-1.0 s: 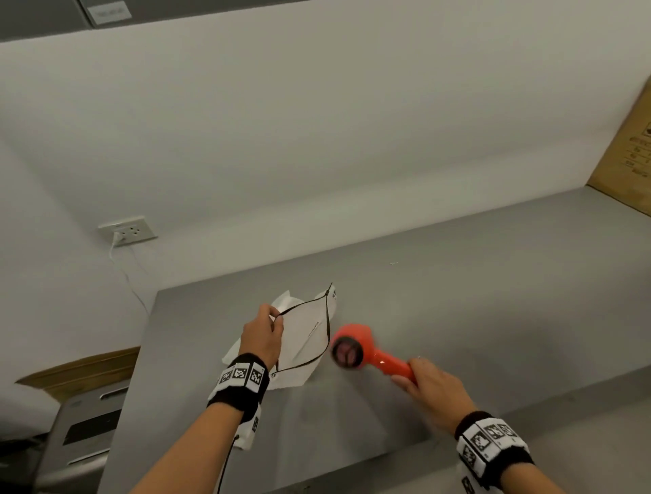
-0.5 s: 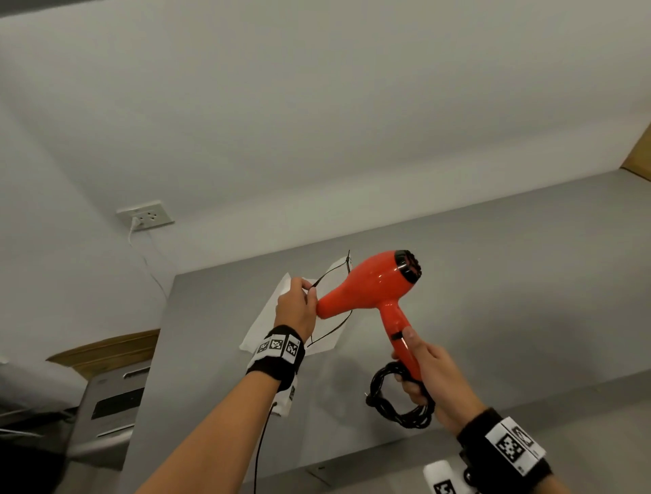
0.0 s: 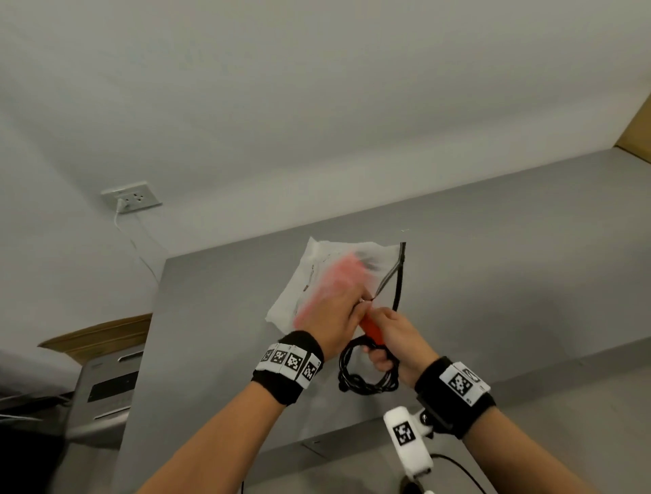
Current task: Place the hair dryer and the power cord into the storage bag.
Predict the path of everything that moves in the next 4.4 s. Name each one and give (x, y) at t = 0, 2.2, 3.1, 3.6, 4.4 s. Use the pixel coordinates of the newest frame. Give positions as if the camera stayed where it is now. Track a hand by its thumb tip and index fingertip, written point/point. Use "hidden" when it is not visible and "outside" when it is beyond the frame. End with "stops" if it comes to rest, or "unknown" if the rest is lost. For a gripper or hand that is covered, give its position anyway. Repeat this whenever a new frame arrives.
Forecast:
red hair dryer with black cord: (348, 290) (330, 327) (327, 344) (314, 358) (329, 344)
translucent zip storage bag: (334, 282) (340, 296) (323, 320) stops
left hand: (367, 301)/(366, 303) (306, 229)/(317, 245) (254, 283)/(255, 278) (251, 288)/(256, 288) (253, 286)/(257, 288)
right hand: (370, 308)/(363, 321) (369, 280)/(368, 297) (353, 246)/(355, 252) (267, 280)/(267, 281) (357, 271)/(345, 252)

